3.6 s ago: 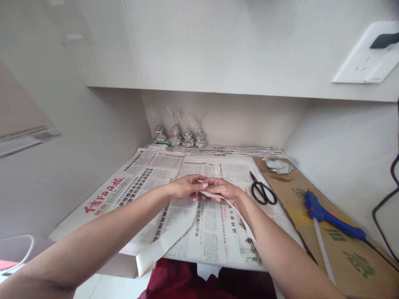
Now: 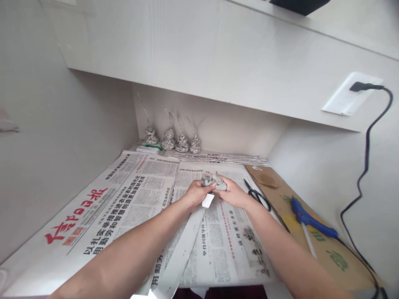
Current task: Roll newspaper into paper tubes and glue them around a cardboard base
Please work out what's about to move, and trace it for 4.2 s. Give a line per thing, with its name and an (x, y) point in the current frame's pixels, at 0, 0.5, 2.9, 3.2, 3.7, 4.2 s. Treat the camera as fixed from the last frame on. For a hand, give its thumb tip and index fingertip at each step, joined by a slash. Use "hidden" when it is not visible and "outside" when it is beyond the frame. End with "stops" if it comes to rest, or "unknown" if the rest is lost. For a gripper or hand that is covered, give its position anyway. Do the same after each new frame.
white newspaper strip: (184, 246) (187, 242) (190, 235) (189, 235) stops
crumpled grey cloth: (214, 182) (220, 186) (268, 166) (266, 176) stops
left hand: (219, 183)/(215, 188) (221, 185)/(219, 192) (214, 179)/(213, 178) (213, 179)/(212, 179) (215, 182)/(211, 183) (214, 183)/(210, 183)
right hand: (213, 189)/(209, 177) (217, 190)/(213, 181) (258, 171)/(258, 167) (219, 174)/(216, 178) (216, 182)/(211, 182) (216, 182)/(212, 185)

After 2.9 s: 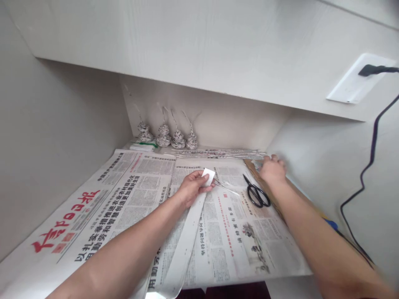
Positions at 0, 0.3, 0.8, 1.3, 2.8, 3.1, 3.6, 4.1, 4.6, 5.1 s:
crumpled grey cloth: (267, 160) (266, 171) stops
left hand: (211, 176)/(210, 175) (210, 177)/(209, 176) (212, 179)/(209, 181) (212, 180)/(207, 180) (207, 176)/(213, 177) (207, 175)/(213, 176) (212, 179)/(214, 180) (215, 181)/(215, 183) (216, 183)/(215, 187) (215, 188)/(215, 188)
right hand: (256, 165)/(257, 161) (216, 171)/(213, 174) (213, 179)/(208, 179) (213, 179)/(210, 182) (215, 176)/(211, 183) (215, 177)/(209, 181) (216, 177)/(210, 177) (215, 177)/(210, 177) (215, 177)/(212, 179) (213, 177)/(214, 181)

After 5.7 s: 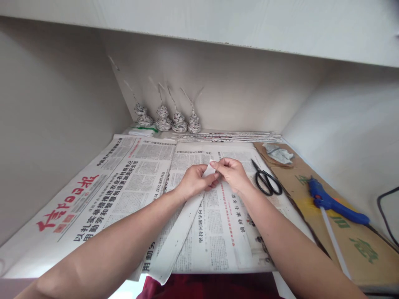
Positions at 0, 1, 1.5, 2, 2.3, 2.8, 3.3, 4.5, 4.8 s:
white newspaper strip: (181, 223) (183, 224) (185, 224) (188, 222) (188, 222) (189, 222) (192, 220) (193, 216) (194, 216)
left hand: (220, 174)/(218, 177) (220, 175)/(220, 179) (222, 178)/(222, 182) (224, 181)/(223, 185) (223, 178)/(225, 184) (224, 180)/(224, 185) (224, 180)/(225, 186) (227, 185)/(225, 192) (227, 185)/(225, 192)
right hand: (212, 162)/(220, 169) (210, 167)/(214, 170) (211, 167)/(215, 173) (212, 167)/(215, 171) (212, 168)/(215, 172) (216, 162)/(216, 166) (215, 164)/(211, 167) (217, 161)/(218, 165) (218, 161)/(217, 165)

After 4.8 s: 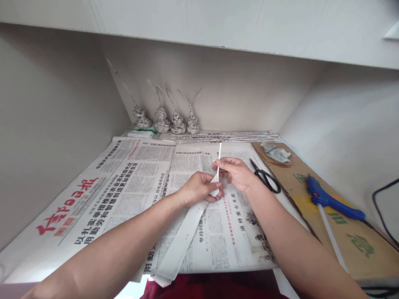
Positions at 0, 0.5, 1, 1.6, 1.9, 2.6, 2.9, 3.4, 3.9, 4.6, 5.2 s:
white newspaper strip: (195, 216) (195, 214) (196, 213) (197, 211) (198, 210) (200, 209) (203, 207) (208, 208) (208, 205) (213, 203) (215, 201)

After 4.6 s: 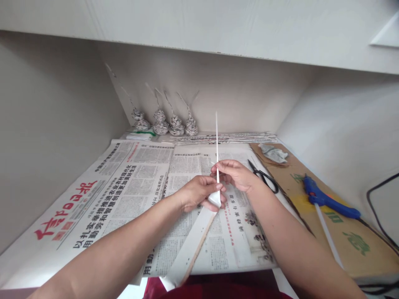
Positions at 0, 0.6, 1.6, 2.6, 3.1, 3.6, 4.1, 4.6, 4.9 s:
white newspaper strip: (212, 203) (213, 202) (215, 201) (211, 190) (214, 194) (216, 197) (216, 203) stops
left hand: (225, 184)/(225, 190) (227, 187)/(226, 194) (226, 187)/(227, 195) (219, 175)/(220, 181) (221, 177)/(223, 184) (225, 185)/(226, 191) (230, 191)/(229, 197) stops

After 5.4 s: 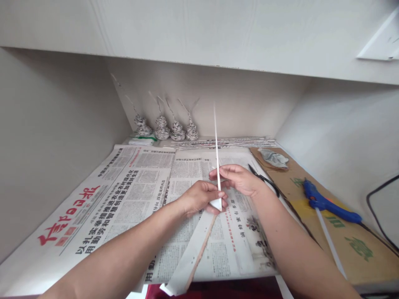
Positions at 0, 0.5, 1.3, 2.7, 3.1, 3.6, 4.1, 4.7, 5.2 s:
white newspaper strip: (216, 204) (217, 207) (217, 208) (208, 187) (207, 184) (217, 201) (217, 203) stops
crumpled grey cloth: (275, 159) (275, 159) (275, 159) (275, 159) (275, 159) (275, 159) (275, 159) (275, 159) (264, 152)
left hand: (228, 195)/(228, 201) (229, 197)/(228, 204) (229, 197)/(230, 201) (213, 175)/(212, 177) (211, 173)/(212, 177) (227, 192)/(226, 195) (229, 195)/(227, 199) stops
right hand: (219, 169)/(214, 174) (220, 169)/(216, 173) (220, 169)/(214, 173) (211, 184)/(212, 186) (217, 183)/(218, 187) (215, 176)/(208, 178) (215, 174)/(215, 177) (216, 174)/(213, 176) (260, 150)/(262, 150)

